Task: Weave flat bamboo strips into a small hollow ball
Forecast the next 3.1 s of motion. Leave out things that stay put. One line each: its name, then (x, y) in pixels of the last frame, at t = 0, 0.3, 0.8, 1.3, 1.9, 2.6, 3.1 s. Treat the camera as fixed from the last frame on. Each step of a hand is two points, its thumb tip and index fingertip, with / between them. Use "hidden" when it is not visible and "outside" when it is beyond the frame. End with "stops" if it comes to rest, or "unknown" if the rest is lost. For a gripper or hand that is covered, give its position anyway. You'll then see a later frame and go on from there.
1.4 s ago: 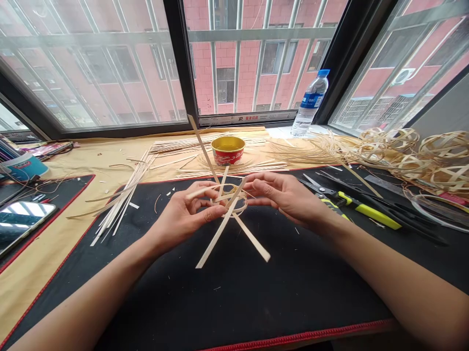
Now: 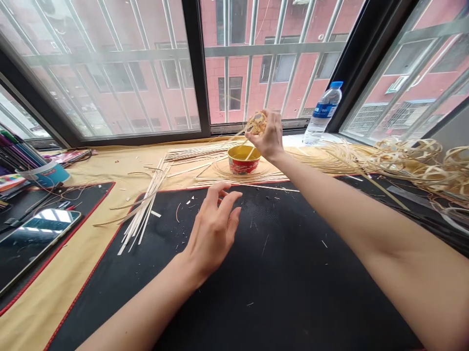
partly woven bamboo strip ball: (259, 125) (267, 126) (262, 132) (249, 142) (243, 142) stops
left hand: (236, 207)/(242, 196) (232, 204)/(239, 192) (240, 144)/(245, 139) (238, 152)/(242, 141) (236, 153)/(235, 144) (236, 151)/(237, 150) (243, 153)/(239, 155)
right hand: (246, 131)/(258, 107) (256, 136)/(268, 113) (252, 141)/(266, 119) (243, 151)/(248, 128) (240, 153)/(240, 133) stops

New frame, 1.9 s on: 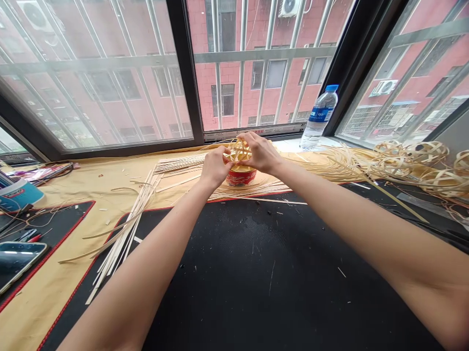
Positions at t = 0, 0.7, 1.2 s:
left hand: (233, 164)/(232, 154) (233, 161)/(234, 160) (240, 164)/(237, 166)

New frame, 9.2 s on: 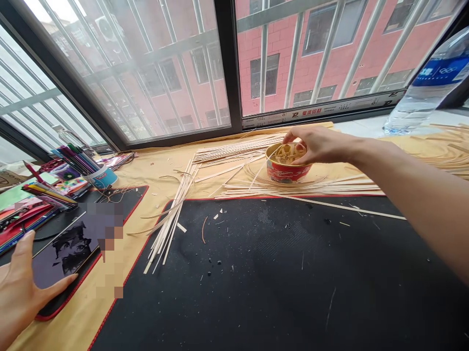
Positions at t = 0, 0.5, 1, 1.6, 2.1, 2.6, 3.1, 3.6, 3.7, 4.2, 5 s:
partly woven bamboo strip ball: (288, 154) (314, 110) (367, 116) (345, 262) (344, 283) (347, 311) (343, 304) (339, 298) (340, 299) (342, 298) (342, 291)
right hand: (290, 165)/(284, 146) (305, 129)/(318, 94) (368, 108)/(374, 103) (346, 232)/(313, 237) (349, 231)/(320, 271) (385, 306)/(358, 270) (362, 290)/(340, 267) (363, 281)/(340, 254) (361, 279)/(343, 263) (366, 284)/(346, 277) (362, 276)/(354, 270)

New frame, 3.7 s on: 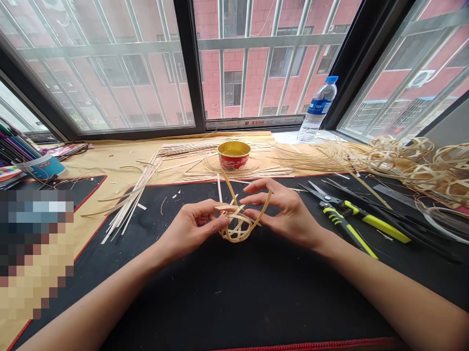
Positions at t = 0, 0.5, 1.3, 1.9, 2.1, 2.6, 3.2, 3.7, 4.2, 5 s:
left hand: (234, 220)/(239, 213) (233, 223)/(238, 214) (235, 227)/(235, 208) (207, 204)/(216, 196) (220, 206)/(222, 200) (230, 226)/(238, 214) (230, 226)/(237, 211) (231, 227)/(236, 212) (230, 227)/(237, 214) (217, 207)/(223, 203)
right hand: (247, 212)/(240, 205) (248, 213)/(241, 213) (249, 212)/(247, 210) stops

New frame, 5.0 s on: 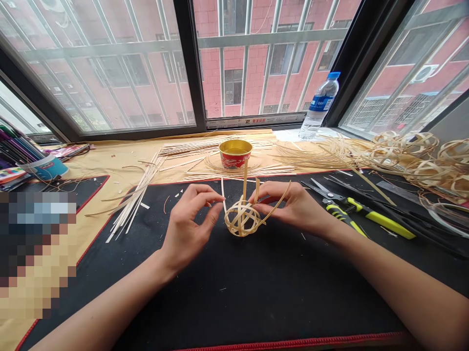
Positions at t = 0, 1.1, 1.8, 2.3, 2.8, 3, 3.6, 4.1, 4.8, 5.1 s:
left hand: (220, 205)/(226, 201) (236, 224)/(242, 208) (237, 226)/(239, 208) (238, 232)/(244, 210) (240, 233)/(247, 210) (240, 233)/(245, 205) (222, 211)/(232, 195) (217, 211)/(228, 192) (226, 217)/(235, 202) (233, 222)/(237, 208)
right hand: (254, 208)/(251, 206) (255, 213)/(249, 211) (254, 214)/(253, 216) (258, 210)/(242, 214) (254, 211)/(247, 212) (258, 208)/(249, 210) (256, 207)/(249, 209) (257, 204)/(252, 206) (256, 208)/(251, 208) (255, 210)/(253, 212)

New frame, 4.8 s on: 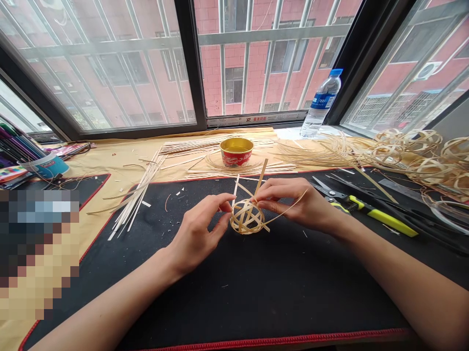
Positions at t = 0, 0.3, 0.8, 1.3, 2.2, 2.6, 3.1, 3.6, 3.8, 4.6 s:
partly woven bamboo strip ball: (247, 216) (246, 217) (246, 220) (243, 223) (241, 223) (244, 225) stops
left hand: (228, 214)/(237, 200) (235, 219)/(239, 205) (240, 226)/(242, 207) (244, 233)/(248, 217) (241, 219)/(228, 205) (251, 225)/(241, 192) (255, 225)/(248, 202) (257, 227)/(253, 206) (256, 227)/(254, 205) (257, 223)/(255, 204)
right hand: (258, 205)/(252, 206) (257, 208)/(255, 210) (260, 206)/(255, 209) (254, 211)/(250, 206) (253, 210)/(250, 202) (253, 212)/(252, 199) (254, 209)/(252, 186) (253, 203)/(253, 190) (253, 199)/(254, 191) (260, 196)/(253, 198)

